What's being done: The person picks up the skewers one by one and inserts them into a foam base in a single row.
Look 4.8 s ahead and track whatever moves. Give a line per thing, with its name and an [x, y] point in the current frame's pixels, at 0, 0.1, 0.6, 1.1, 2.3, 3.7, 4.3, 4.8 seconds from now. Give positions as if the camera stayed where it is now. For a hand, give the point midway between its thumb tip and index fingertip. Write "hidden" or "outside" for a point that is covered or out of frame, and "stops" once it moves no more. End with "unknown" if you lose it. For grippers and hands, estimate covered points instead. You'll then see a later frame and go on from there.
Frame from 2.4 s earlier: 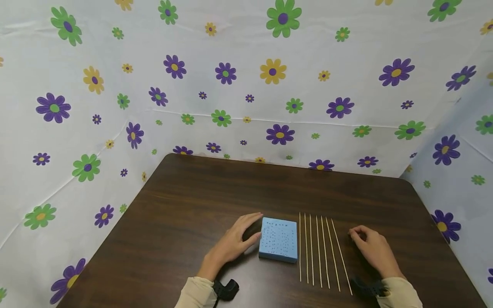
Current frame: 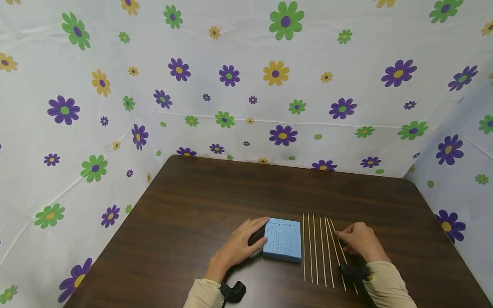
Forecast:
thin wooden skewer: [344, 257] [344, 257] [345, 257] [344, 252] [291, 213] [277, 199] stops
right hand: [341, 238] [341, 239] [343, 242] [344, 233] [286, 205] [274, 212] stops

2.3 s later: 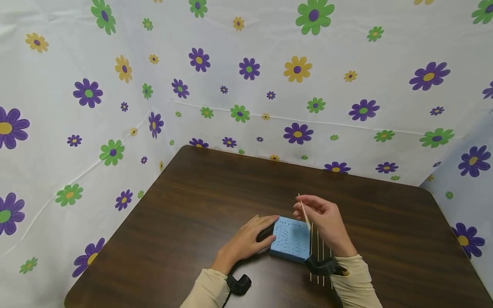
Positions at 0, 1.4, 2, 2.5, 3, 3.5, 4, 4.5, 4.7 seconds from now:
thin wooden skewer: [304, 212] [290, 198] stops
right hand: [299, 204] [286, 210] [283, 214] [286, 214] [325, 205] [354, 214] [352, 226] [344, 233] [344, 235]

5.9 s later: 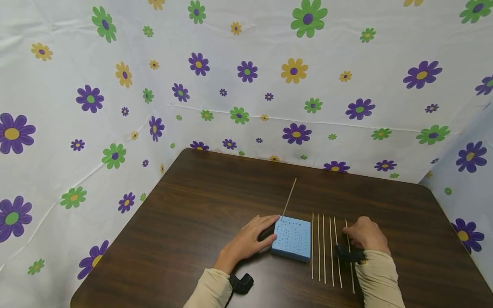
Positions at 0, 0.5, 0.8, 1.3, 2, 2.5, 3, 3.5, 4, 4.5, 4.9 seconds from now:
thin wooden skewer: [350, 256] [345, 241] [334, 232] [313, 228] [304, 190] [296, 194] [293, 196] stops
right hand: [349, 236] [341, 216] [327, 208] [313, 207] [300, 205] [291, 211] [289, 212] [287, 214] stops

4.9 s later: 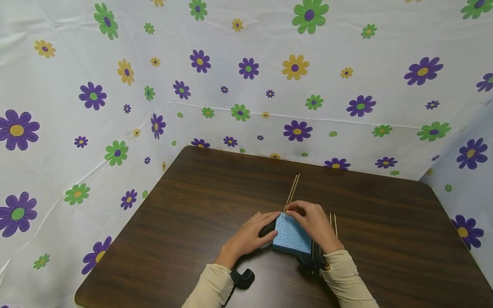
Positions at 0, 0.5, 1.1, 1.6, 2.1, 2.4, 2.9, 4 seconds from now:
thin wooden skewer: [336, 227] [336, 227] [336, 227] [336, 227] [336, 227] [336, 248] [333, 248] [341, 251]
right hand: [288, 213] [307, 207] [340, 209] [350, 216] [341, 221] [339, 224] [339, 227] [343, 231]

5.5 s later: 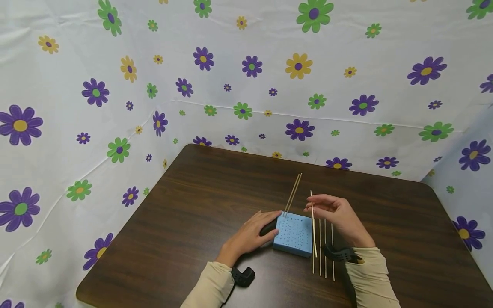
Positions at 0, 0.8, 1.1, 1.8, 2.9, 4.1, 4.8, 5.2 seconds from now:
thin wooden skewer: [313, 223] [308, 188] [304, 192] [299, 194] stops
right hand: [311, 206] [300, 204] [297, 208] [294, 211] [295, 210] [342, 216] [336, 224] [335, 227]

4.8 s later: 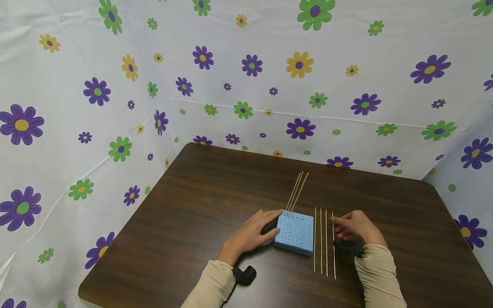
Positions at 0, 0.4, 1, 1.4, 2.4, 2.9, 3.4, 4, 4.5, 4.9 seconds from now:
thin wooden skewer: [334, 245] [334, 245] [338, 247] [338, 248] [324, 213] [317, 200] [339, 186] [311, 190] [305, 195] [303, 197]
right hand: [337, 223] [336, 226] [338, 229] [338, 231] [318, 202] [321, 187] [316, 192] [303, 206] [298, 210] [297, 212]

